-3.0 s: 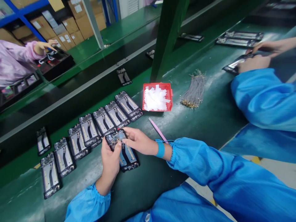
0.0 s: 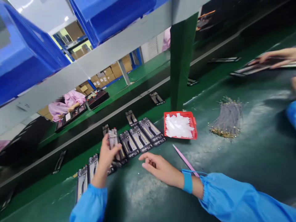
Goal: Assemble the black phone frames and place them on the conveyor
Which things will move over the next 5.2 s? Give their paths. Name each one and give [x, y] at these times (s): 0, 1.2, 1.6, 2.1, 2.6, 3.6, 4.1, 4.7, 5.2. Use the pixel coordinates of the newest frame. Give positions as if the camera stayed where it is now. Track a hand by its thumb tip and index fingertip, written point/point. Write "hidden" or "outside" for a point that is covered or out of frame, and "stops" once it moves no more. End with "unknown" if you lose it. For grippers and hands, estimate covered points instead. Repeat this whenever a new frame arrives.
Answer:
black phone frame: [114, 143] [136, 149] [132, 152] [137, 158] [144, 157] [146, 158] [146, 158] [143, 153] [143, 152]
left hand: [120, 142]/[109, 134] [137, 156]/[137, 152] [136, 155]/[130, 149] [133, 153]/[131, 150] [141, 158]/[137, 152] [144, 161]/[140, 153] [143, 159]/[138, 153] [136, 154]/[132, 150] [136, 156]/[132, 151]
right hand: [142, 165]/[140, 163] [146, 159]/[148, 161] [173, 131]/[164, 121] [152, 163]/[141, 162] [154, 154]/[152, 156] [148, 161]/[144, 159] [147, 161]/[144, 159] [157, 149]/[151, 139] [157, 149]/[151, 141]

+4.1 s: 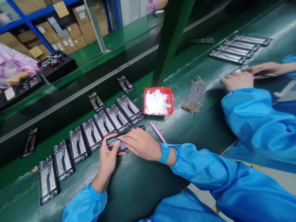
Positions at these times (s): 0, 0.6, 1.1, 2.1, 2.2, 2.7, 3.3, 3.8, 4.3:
black phone frame: [124, 140] [120, 136] [120, 135] [121, 140] [122, 141] [124, 145] [126, 151] [125, 154] [125, 154]
left hand: [120, 141]/[115, 134] [112, 137]/[108, 133] [112, 139]/[108, 133] [118, 141]/[111, 139] [117, 140]/[112, 138] [122, 141]/[118, 138] [123, 144]/[118, 137] [122, 146]/[116, 138] [122, 145]/[118, 140]
right hand: [124, 142]/[121, 140] [134, 129]/[129, 119] [134, 129]/[128, 121] [123, 141]/[124, 128] [124, 139]/[124, 130] [126, 142]/[122, 136] [124, 144]/[121, 137] [123, 146]/[120, 144] [123, 146]/[120, 144]

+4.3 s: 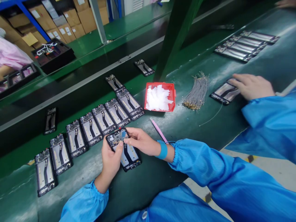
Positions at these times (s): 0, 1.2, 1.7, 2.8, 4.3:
black phone frame: [124, 149] [117, 144] [113, 146] [128, 148] [102, 76]
black phone frame: [51, 120] [51, 120] [51, 120] [51, 120] [70, 106]
left hand: [121, 140]/[116, 135] [116, 139]/[107, 125] [114, 134]/[109, 130] [117, 135]/[111, 131] [85, 113]/[80, 114]
right hand: [122, 141]/[119, 139] [126, 132]/[118, 128] [124, 139]/[118, 132] [121, 139]/[120, 136] [120, 135]/[119, 135]

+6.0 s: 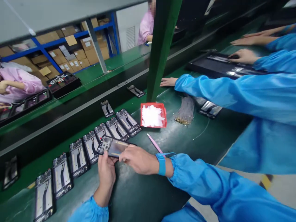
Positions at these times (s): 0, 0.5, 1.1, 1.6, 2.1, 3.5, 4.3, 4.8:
black phone frame: [113, 148] [124, 149] [124, 151] [123, 150] [120, 144] [123, 153] [124, 158] [124, 158]
left hand: [109, 150]/[110, 148] [122, 152]/[114, 144] [123, 153]/[117, 145] [122, 152]/[117, 146] [112, 147]/[107, 144] [115, 149]/[110, 142] [123, 153]/[118, 144] [122, 152]/[118, 147]
right hand: [127, 159]/[120, 161] [127, 148]/[123, 149] [126, 152]/[122, 150] [126, 153]/[122, 150] [133, 138]/[128, 129] [125, 147]/[126, 145] [124, 150]/[126, 152] [124, 154]/[126, 154]

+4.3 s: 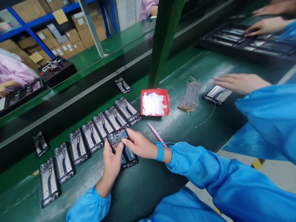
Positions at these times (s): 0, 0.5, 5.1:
black phone frame: [123, 148] [123, 148] [134, 61]
black phone frame: [41, 144] [41, 144] [144, 200]
black phone frame: [128, 111] [128, 111] [133, 103]
left hand: [122, 143]/[116, 134] [121, 142]/[117, 137] [160, 201]/[158, 173]
right hand: [122, 140]/[125, 142] [122, 144]/[125, 144] [127, 111]/[129, 106]

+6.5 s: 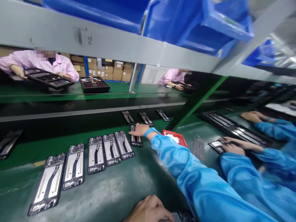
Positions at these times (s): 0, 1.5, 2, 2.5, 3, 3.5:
black phone frame: [178, 217] hidden hidden hidden outside outside
black phone frame: [136, 136] [140, 114] stops
black phone frame: [124, 144] [119, 133] [122, 128] [124, 123] stops
black phone frame: [111, 149] [111, 149] [111, 149] [115, 146] [112, 146] [113, 143]
right hand: [130, 132]/[138, 126] [112, 132]/[116, 123] unknown

